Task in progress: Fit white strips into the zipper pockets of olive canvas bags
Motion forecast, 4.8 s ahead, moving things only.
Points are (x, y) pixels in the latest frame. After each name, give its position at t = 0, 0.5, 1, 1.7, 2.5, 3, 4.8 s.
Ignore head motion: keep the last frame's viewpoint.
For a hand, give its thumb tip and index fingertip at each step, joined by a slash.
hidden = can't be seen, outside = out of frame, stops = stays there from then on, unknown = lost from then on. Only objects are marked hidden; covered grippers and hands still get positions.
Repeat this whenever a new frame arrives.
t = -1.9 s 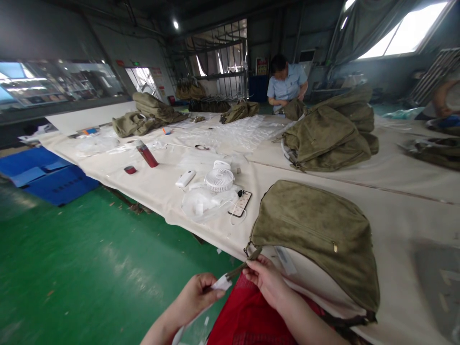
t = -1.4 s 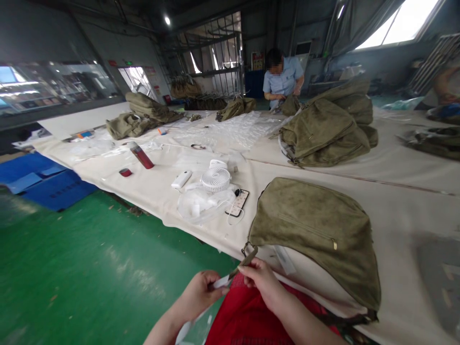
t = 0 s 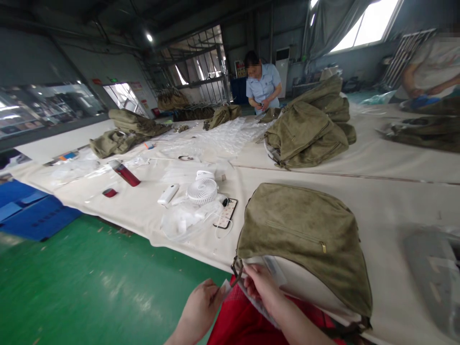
long translucent white strip: (227, 287) (232, 276) (232, 274) (238, 268) (234, 263) (236, 267) hidden
left hand: (225, 285)/(220, 307) (231, 277)/(227, 295) (230, 275)/(227, 293) (237, 264)/(236, 279) (232, 257)/(234, 268) (230, 273)/(236, 257) unknown
right hand: (241, 263)/(243, 276) (240, 258)/(241, 267) (239, 256)/(237, 262) (240, 258)/(244, 266) (237, 259)/(234, 266) (236, 254)/(236, 260) unknown

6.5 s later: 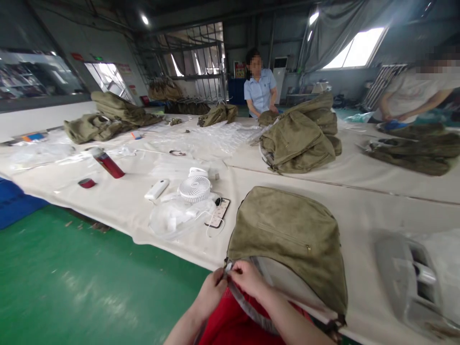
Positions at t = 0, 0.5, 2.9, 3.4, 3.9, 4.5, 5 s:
olive canvas bag: (289, 235) (288, 236) hidden hidden (290, 237) (281, 235) (277, 236)
long translucent white strip: (228, 269) (226, 278) hidden hidden (227, 285) hidden hidden
small white strip: hidden hidden hidden (165, 221) (175, 217) (266, 250) (274, 271)
left hand: (227, 276)/(226, 283) (227, 278)/(225, 289) (201, 272)/(197, 280) (172, 225)/(169, 229) (174, 212)/(173, 216) (264, 248)/(261, 249) (270, 270)/(271, 271)
right hand: (229, 273)/(231, 279) (229, 286)/(227, 289) unknown

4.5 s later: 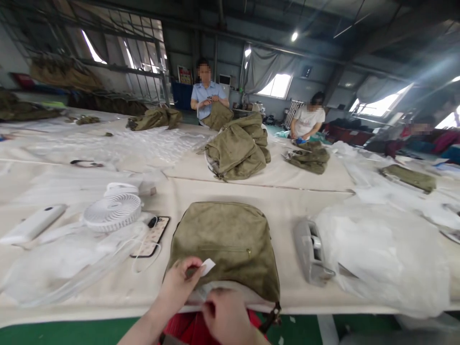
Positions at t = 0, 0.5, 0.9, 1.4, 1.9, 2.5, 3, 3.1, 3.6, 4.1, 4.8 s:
olive canvas bag: (224, 244) (222, 246) (218, 256) stops
small white strip: (207, 266) (218, 285) (231, 277) (239, 267) (237, 265) (231, 265) (232, 265) (232, 265) (234, 265) (237, 268) (237, 268)
left hand: (204, 265)/(202, 267) (214, 286)/(215, 287) (229, 273)/(230, 276) (238, 271)/(242, 271) (239, 266)/(242, 266) (233, 267)/(235, 267) (233, 266)/(236, 268) (232, 266)/(236, 268) (230, 267)/(235, 268) (226, 283)/(236, 269) (232, 272)/(235, 278)
right hand: (207, 305)/(209, 308) (249, 261)/(248, 261) (246, 274)/(244, 276) (247, 274)/(244, 276) (247, 279)/(241, 275) (237, 269)/(238, 277) (242, 259)/(238, 272) (243, 260)/(239, 271) (236, 265)/(236, 277) (238, 267)/(237, 279) (236, 263)/(239, 280)

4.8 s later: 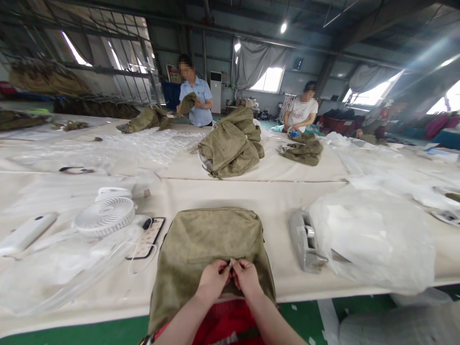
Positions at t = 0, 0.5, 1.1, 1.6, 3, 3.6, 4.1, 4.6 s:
piece of clear tape: hidden hidden (315, 250) (320, 267) hidden hidden hidden hidden
left hand: (227, 267)/(231, 272) (227, 266)/(230, 271) (229, 265)/(231, 268) (227, 264)/(228, 266) (226, 269)/(231, 266) (223, 271)/(225, 259) (226, 269)/(229, 267) (225, 274)/(232, 265)
right hand: (230, 258)/(235, 273) (259, 255)/(258, 263) (317, 249)/(317, 254) (320, 264)/(319, 273) (226, 268)/(227, 277) (232, 264)/(233, 272) stops

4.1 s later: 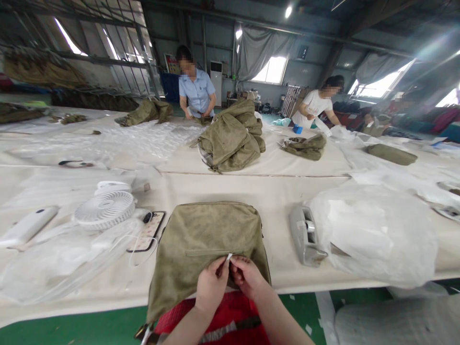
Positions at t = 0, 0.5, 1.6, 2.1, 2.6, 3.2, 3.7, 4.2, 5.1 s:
small white strip: (229, 257) (230, 256) hidden hidden hidden (242, 247) (238, 247) (233, 247) (233, 247)
left hand: (226, 262)/(229, 260) (224, 267)/(232, 258) (234, 247)/(237, 246) (234, 249)/(235, 248) (235, 247)/(235, 248) (234, 244)/(238, 237) (239, 243)/(241, 230) (216, 260)/(213, 231) (213, 260)/(210, 235)
right hand: (232, 258)/(236, 268) (233, 257)/(234, 268) (224, 266)/(225, 269) (235, 258)/(236, 260) (241, 247)/(241, 257) (243, 253)/(241, 257) (243, 254)/(241, 257) (234, 256)/(242, 243) (239, 252)/(239, 236)

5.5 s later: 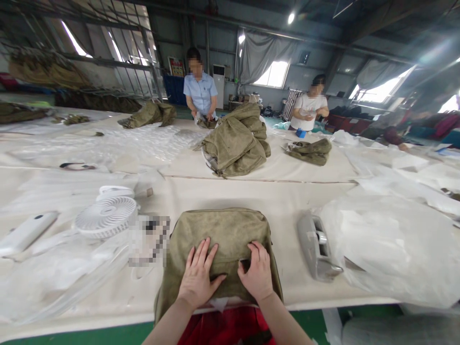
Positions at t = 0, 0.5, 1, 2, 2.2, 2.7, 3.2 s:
left hand: (220, 273)/(217, 246) (220, 271)/(217, 246) (220, 271)/(217, 245) (219, 271)/(218, 246) (219, 270)/(217, 246) (217, 267)/(216, 246) (193, 259)/(191, 241)
right hand: (243, 262)/(248, 245) (251, 260)/(254, 243) (242, 262)/(246, 247) (249, 262)/(250, 247) (247, 265)/(244, 263) (235, 286)/(235, 269) (257, 268)/(255, 272)

